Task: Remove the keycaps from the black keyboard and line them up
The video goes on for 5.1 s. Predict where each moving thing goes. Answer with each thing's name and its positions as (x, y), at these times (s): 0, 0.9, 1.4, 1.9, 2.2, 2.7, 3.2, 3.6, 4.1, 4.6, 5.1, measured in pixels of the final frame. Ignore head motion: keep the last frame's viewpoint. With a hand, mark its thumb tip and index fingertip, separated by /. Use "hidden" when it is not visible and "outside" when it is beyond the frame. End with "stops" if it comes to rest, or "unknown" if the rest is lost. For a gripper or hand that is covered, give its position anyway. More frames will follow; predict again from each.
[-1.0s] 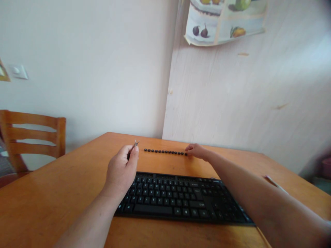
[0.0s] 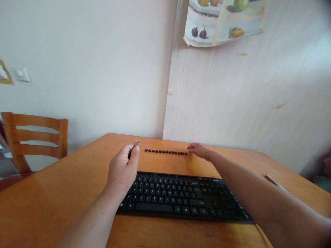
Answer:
black-handled wire keycap puller: (131, 152) (160, 169) (172, 174) (188, 173) (186, 175) (221, 158) (218, 162) (212, 165) (212, 166) stops
left hand: (139, 149)/(139, 152) (163, 159)/(163, 160) (165, 161)/(164, 163) (178, 173)/(176, 178) (179, 174)/(180, 183) (173, 214)/(166, 162) (170, 218)/(166, 167) (173, 218)/(170, 169) unknown
right hand: (190, 152)/(188, 150) (172, 187)/(173, 177) (174, 183)/(173, 186) (195, 169)/(191, 170) (194, 173)/(188, 169) (214, 154)/(213, 160) (211, 161)/(212, 165) (206, 164)/(208, 168) (206, 165)/(208, 169) (205, 167)/(207, 171) (204, 169)/(207, 171)

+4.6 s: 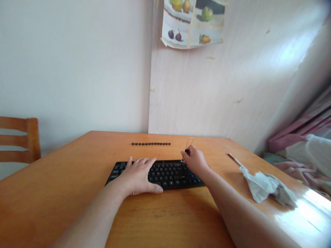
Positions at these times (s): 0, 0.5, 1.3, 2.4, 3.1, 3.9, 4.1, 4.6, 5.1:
black keycap: hidden hidden hidden hidden hidden (182, 162) (183, 161) (181, 158) (165, 162)
right hand: (183, 152)/(185, 155) (183, 153)/(185, 155) (183, 154)/(185, 155) (187, 154)/(186, 157) (182, 155)/(184, 157) (184, 156)/(184, 156) (185, 155)/(185, 155) (185, 152)/(184, 154) (173, 153)/(174, 155)

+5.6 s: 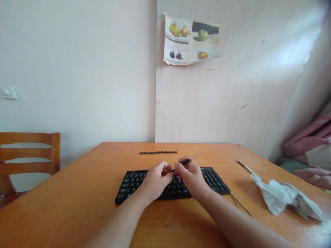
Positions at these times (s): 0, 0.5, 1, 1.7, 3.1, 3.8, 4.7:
black-handled wire keycap puller: (185, 162) (186, 163) (182, 172) (198, 148) (184, 148) (184, 149) (189, 145)
black keycap: (171, 171) (170, 169) (170, 168) (188, 149) (180, 151) stops
left hand: (175, 172)/(173, 172) (172, 170)/(171, 168) (171, 170)/(170, 168) (170, 174)/(165, 165) (167, 179)/(164, 171) stops
right hand: (176, 162)/(179, 164) (178, 161)/(175, 158) (173, 171)/(171, 170) (189, 151)/(190, 153) (182, 152)/(182, 152) (182, 153)/(182, 153) (185, 148)/(188, 151)

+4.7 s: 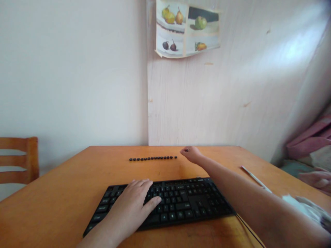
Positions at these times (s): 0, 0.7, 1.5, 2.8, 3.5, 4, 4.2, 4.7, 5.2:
black-handled wire keycap puller: (186, 150) (209, 158) (200, 170) (201, 169) (196, 171) (196, 171) (201, 168) (202, 166) (180, 173)
black keycap: hidden hidden hidden hidden hidden (191, 183) (193, 179) (190, 176) (163, 187)
left hand: (159, 198)/(155, 185) (160, 198)/(156, 188) (160, 199)/(156, 187) (160, 198)/(155, 189) (160, 199)/(156, 190) (160, 199)/(155, 190) (160, 199)/(156, 190) (161, 194)/(159, 181) (167, 190)/(167, 179)
right hand: (182, 153)/(185, 157) (198, 156)/(198, 163) (190, 168)/(196, 177) (193, 168)/(197, 175) (188, 173)/(192, 176) (192, 174)/(195, 178) (195, 172)/(198, 178) (194, 168)/(195, 174) (168, 174)/(174, 180)

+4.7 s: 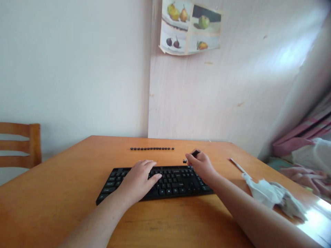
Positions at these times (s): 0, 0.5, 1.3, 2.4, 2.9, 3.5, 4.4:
black-handled wire keycap puller: (195, 154) (176, 156) (170, 160) (184, 147) (183, 146) (181, 147) hidden
black keycap: (185, 161) (163, 165) (156, 164) (176, 148) stops
left hand: (160, 174)/(158, 165) (165, 169)/(165, 162) (158, 164)/(156, 160) (149, 164)/(148, 162) (151, 169)/(148, 165) stops
right hand: (188, 155)/(189, 161) (166, 156)/(171, 162) (161, 158)/(159, 156) (178, 149)/(177, 149) stops

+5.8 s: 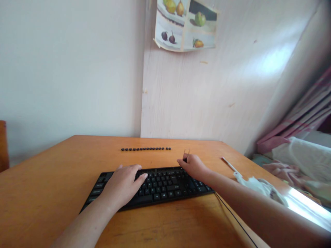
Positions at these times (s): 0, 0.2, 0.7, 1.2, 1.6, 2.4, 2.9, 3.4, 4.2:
black-handled wire keycap puller: (186, 159) (188, 157) (188, 158) (191, 158) (194, 151) (166, 160) (161, 172) (179, 148) (178, 147)
black keycap: hidden hidden (184, 170) (184, 169) (183, 160) (150, 168) (149, 168) (172, 150) (173, 149)
left hand: (147, 174)/(144, 171) (147, 173)/(144, 172) (146, 174)/(143, 173) (146, 176)/(143, 172) (147, 176)/(144, 172) (153, 171)/(152, 168) (151, 170)/(149, 167) (142, 161)/(142, 163) (138, 160)/(138, 165)
right hand: (179, 161)/(185, 166) (181, 159)/(186, 165) (183, 160)/(186, 165) (186, 159)/(188, 165) (186, 151)/(188, 158) (153, 158)/(156, 163) (153, 174)/(150, 169) (173, 152)/(172, 152) (176, 150)/(175, 149)

